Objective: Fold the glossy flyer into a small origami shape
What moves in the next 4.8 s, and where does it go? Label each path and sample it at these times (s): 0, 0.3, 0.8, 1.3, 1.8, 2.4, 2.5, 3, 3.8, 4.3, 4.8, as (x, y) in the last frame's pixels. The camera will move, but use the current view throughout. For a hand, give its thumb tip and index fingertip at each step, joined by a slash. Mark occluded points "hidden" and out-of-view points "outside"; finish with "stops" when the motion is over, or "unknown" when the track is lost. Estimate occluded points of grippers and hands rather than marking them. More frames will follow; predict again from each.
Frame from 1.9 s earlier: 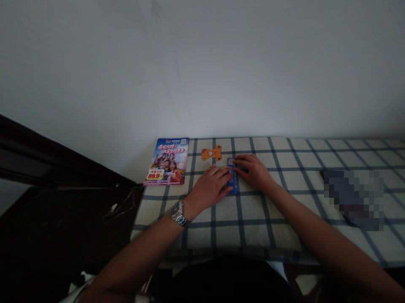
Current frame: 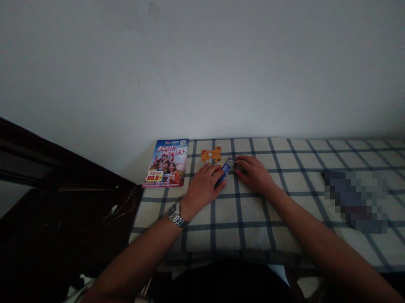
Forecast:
left hand: (225, 182)/(226, 172) (225, 182)/(228, 172) (223, 180)/(227, 173) (224, 181)/(227, 172) (225, 179)/(228, 173) (225, 177)/(225, 176) (225, 177)/(225, 176) (221, 172)/(222, 171) (222, 173)/(223, 171) (221, 172)/(222, 171) (224, 177)/(226, 175)
right hand: (237, 171)/(233, 163) (236, 172)/(231, 166) (234, 175)/(229, 172) (233, 177)/(230, 173) (234, 177)/(230, 174) (233, 174)/(231, 174) (233, 174)/(231, 173) (234, 176)/(227, 171) (230, 179)/(223, 174) (232, 178)/(227, 176) (233, 178)/(228, 177)

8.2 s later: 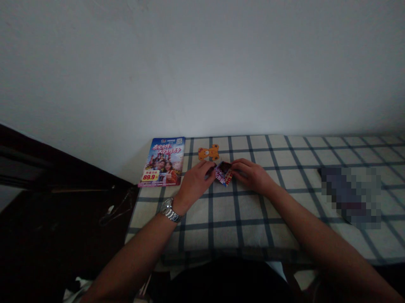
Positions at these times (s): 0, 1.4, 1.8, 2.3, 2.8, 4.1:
folded colorful glossy flyer: (223, 173) (226, 172) (227, 172) (226, 176) (228, 179) (232, 180)
left hand: (215, 172)/(216, 168) (217, 176)/(225, 168) (218, 179)/(226, 171) (217, 169)/(216, 172) (219, 170)/(216, 176) (221, 178)/(219, 182)

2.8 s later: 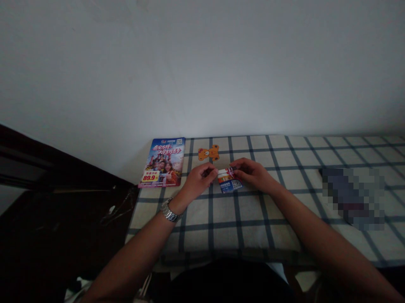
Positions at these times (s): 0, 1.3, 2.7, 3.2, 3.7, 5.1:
left hand: (219, 171)/(216, 176) (221, 179)/(219, 182) (220, 178)/(218, 175) (221, 180)/(217, 179) (225, 178)/(224, 170) (222, 176)/(222, 171)
right hand: (235, 174)/(231, 166) (236, 171)/(233, 166) (240, 164)/(238, 160) (235, 170)/(233, 165) (234, 170)/(231, 166) (226, 175)/(225, 167)

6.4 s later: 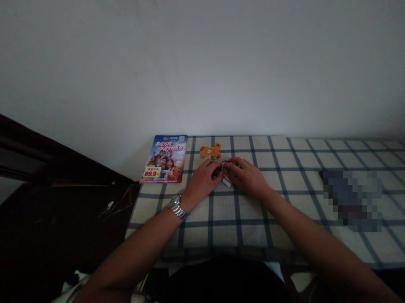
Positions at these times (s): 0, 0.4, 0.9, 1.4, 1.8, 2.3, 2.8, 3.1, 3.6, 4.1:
left hand: (221, 173)/(222, 169) (221, 173)/(222, 170) (222, 173)/(223, 171) (227, 179)/(228, 168) (223, 177)/(228, 168) (226, 184)/(230, 169) (225, 178)/(230, 169) (226, 178)/(231, 169) (224, 174)/(229, 166) (221, 170)/(224, 163)
right hand: (229, 174)/(223, 167) (229, 174)/(223, 169) (230, 175)/(224, 170) (235, 172)/(229, 168) (234, 173)/(228, 170) (233, 175)/(228, 171) (236, 173)/(229, 167) (236, 172)/(230, 170) (237, 169)/(233, 170) (236, 170)/(231, 165)

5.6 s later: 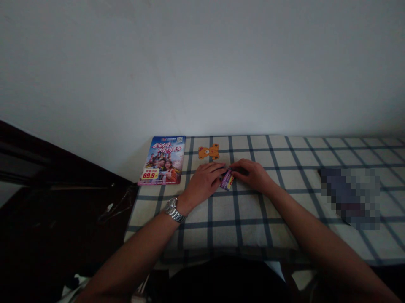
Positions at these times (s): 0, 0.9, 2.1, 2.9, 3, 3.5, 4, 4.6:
left hand: (220, 178)/(229, 171) (223, 177)/(219, 174) (219, 173)/(219, 169) stops
right hand: (233, 173)/(230, 170) (230, 173)/(225, 169) (229, 176)/(220, 169) stops

